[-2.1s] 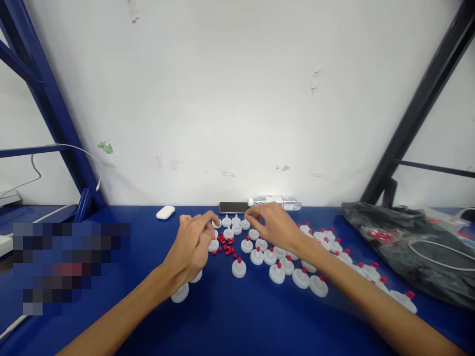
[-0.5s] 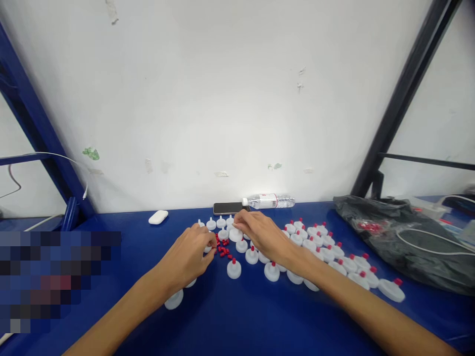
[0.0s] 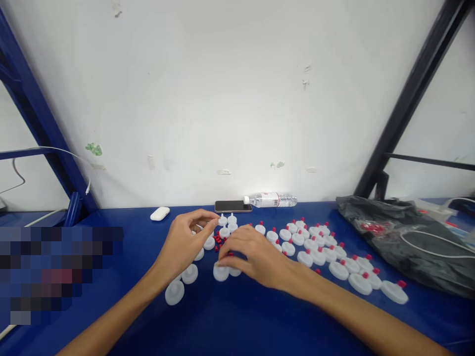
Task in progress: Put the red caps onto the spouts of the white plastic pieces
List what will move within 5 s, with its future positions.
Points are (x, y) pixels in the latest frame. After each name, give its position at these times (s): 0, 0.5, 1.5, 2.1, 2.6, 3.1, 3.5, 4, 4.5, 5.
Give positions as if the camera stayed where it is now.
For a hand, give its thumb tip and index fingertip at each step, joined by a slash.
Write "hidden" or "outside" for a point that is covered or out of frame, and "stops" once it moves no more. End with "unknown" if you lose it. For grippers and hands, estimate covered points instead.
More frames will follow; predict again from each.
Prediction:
white plastic spouted lid: (221, 271) (219, 261) (228, 235) (226, 241) (245, 255) (258, 280) stops
white plastic spouted lid: hidden hidden hidden hidden (209, 233) (206, 235) (205, 234) (211, 230) (217, 236) (223, 234)
small red cap: hidden (219, 237) hidden hidden (239, 247) (260, 271) stops
small red cap: hidden hidden hidden hidden hidden hidden hidden (232, 252) (226, 235) hidden
left hand: (220, 219)/(219, 220) (227, 224)/(226, 226) (232, 232)/(231, 214) (238, 243)/(242, 228) (217, 222)/(215, 220) (211, 234)/(207, 229) (212, 234)/(207, 232) (219, 231)/(218, 222) (228, 234)/(227, 233) (231, 235)/(240, 229)
right hand: (218, 266)/(222, 263) (218, 275)/(218, 260) (228, 242)/(226, 230) (229, 245)/(224, 238) (242, 263)/(239, 252) (236, 244)/(237, 248) (232, 256)/(232, 256) (232, 255)/(235, 259) (229, 235)/(223, 233) (228, 237)/(224, 237)

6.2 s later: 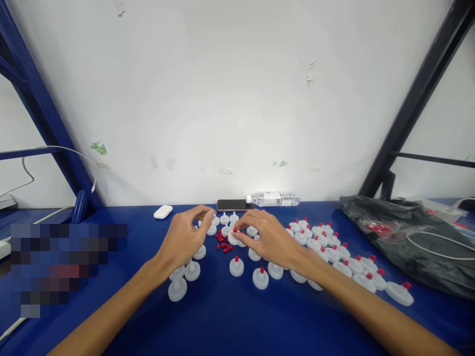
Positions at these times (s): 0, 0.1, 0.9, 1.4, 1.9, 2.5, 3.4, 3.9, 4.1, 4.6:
white plastic spouted lid: (234, 238) (236, 243) (235, 254) stops
white plastic spouted lid: (235, 226) (235, 226) (235, 227) (221, 223) (207, 218) (209, 225) (219, 228) stops
small red cap: (235, 230) (236, 235) (238, 246) stops
small red cap: hidden hidden hidden hidden hidden (227, 241) (224, 223) hidden hidden hidden
left hand: (219, 214)/(218, 215) (213, 215)/(211, 214) (216, 220)/(213, 218) (224, 227)/(222, 214) (214, 218)/(211, 211) (217, 223)/(213, 218) (228, 229)/(226, 221) (227, 225)/(231, 219) (228, 228)/(230, 225) (226, 227)/(227, 227)
right hand: (235, 234)/(234, 234) (237, 239)/(237, 239) (232, 220)/(232, 222) (223, 215)/(223, 218) (235, 241)/(227, 244) (231, 245)/(229, 248) (223, 226)/(224, 223) (221, 232)/(220, 232) (221, 233)/(219, 232) (220, 234)/(218, 238)

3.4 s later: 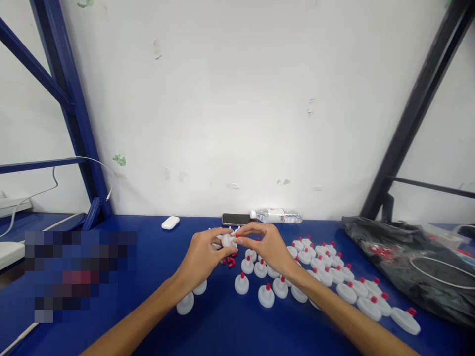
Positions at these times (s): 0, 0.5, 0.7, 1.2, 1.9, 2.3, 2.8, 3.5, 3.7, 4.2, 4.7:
white plastic spouted lid: (229, 241) (230, 240) (229, 241) (228, 242) (246, 243) (245, 246) hidden hidden hidden hidden hidden
small red cap: hidden hidden hidden hidden hidden hidden hidden hidden hidden (232, 265) (235, 242)
left hand: (237, 243)/(235, 235) (238, 238)/(241, 233) (239, 241)/(239, 238) (237, 240)/(237, 241) (223, 253)/(217, 249) (225, 259)/(219, 254) (220, 262)/(218, 252) (222, 252)/(222, 243) (222, 252)/(222, 243) (225, 252)/(225, 242) (238, 251)/(237, 235)
right hand: (234, 239)/(235, 236) (232, 245)/(231, 244) (232, 246)/(230, 245) (232, 246)/(230, 250) (247, 238)/(244, 239) (242, 239)/(237, 241) (237, 249)/(232, 252) (242, 273)/(231, 270) (237, 271)/(232, 270) (236, 266)/(237, 274) (235, 244)/(233, 245)

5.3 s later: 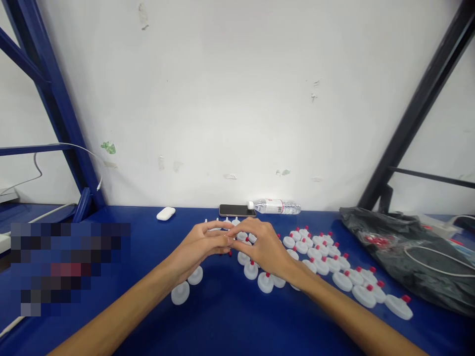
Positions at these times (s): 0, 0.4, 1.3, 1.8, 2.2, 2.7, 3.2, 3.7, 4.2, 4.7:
white plastic spouted lid: (226, 235) (228, 239) (245, 248) hidden hidden hidden hidden hidden hidden hidden
white plastic spouted lid: (195, 275) (195, 275) hidden hidden (212, 272) (218, 248) (219, 247) (220, 246) stops
small red cap: hidden hidden hidden hidden hidden hidden hidden (232, 249) (229, 239) (230, 239)
left hand: (235, 236)/(236, 229) (235, 239)/(235, 236) (217, 255)/(210, 250) (222, 260)/(215, 255) (219, 275)/(213, 262) (225, 257)/(224, 249) (225, 254)/(226, 246) (223, 253)/(223, 243) (223, 251)/(222, 240) (225, 250)/(224, 239)
right hand: (229, 240)/(224, 239) (229, 243)/(224, 243) (228, 253)/(235, 262) (233, 243)/(242, 260) (235, 248)/(244, 262) (238, 256)/(234, 260) (235, 258)/(232, 257) (235, 252)/(235, 256) (230, 237)/(228, 241) (231, 236)/(228, 241)

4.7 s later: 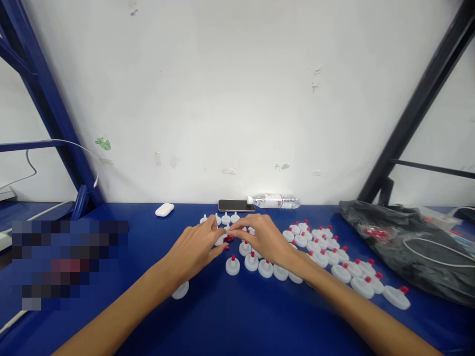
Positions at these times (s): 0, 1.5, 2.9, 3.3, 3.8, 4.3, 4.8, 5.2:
white plastic spouted lid: (220, 238) (225, 229) (234, 242) stops
left hand: (223, 245)/(223, 234) (230, 224)/(230, 220) (218, 229)/(215, 224) (227, 224)/(224, 222) (216, 246)/(214, 240) (220, 219)/(218, 219) (226, 221)/(227, 221) (225, 220)/(225, 219)
right hand: (229, 231)/(227, 235) (227, 236)/(220, 228) (234, 238)/(232, 236) (227, 237)/(226, 223) (230, 235)/(229, 227) (227, 243)/(225, 232) (223, 245)/(224, 231) (225, 240)/(225, 231)

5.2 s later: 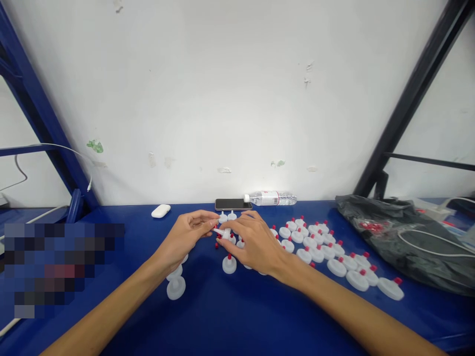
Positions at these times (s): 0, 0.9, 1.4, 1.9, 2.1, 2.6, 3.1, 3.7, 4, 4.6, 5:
white plastic spouted lid: (224, 233) (224, 229) (244, 202) (269, 218) (268, 219) hidden hidden hidden hidden hidden hidden
white plastic spouted lid: (232, 217) (232, 217) (232, 217) (232, 217) (232, 217) (231, 217) (235, 216) (228, 224) (226, 223) (225, 226) (256, 200)
small red cap: (217, 224) (232, 207) (240, 197) (265, 208) hidden hidden hidden hidden hidden hidden hidden
small red cap: hidden hidden hidden hidden hidden (216, 229) (221, 220) (221, 225) (233, 216) (252, 203) (263, 195)
left hand: (219, 219)/(220, 218) (226, 222)/(232, 233) (225, 222)/(225, 229) (221, 245)/(217, 243) (219, 245)/(215, 243) (219, 231)/(217, 228) (221, 222)/(219, 220) (223, 225)/(222, 224) (224, 222)/(223, 220) (227, 226)/(230, 222) (223, 232)/(221, 229)
right hand: (220, 240)/(220, 231) (221, 236)/(218, 219) (240, 207)/(239, 200) (263, 210)/(264, 205) (263, 213)/(265, 206) (230, 211)/(230, 205) (233, 216)/(233, 216) (227, 230)/(221, 217) (225, 230)/(220, 214) (219, 236)/(212, 222) (255, 198)/(256, 199)

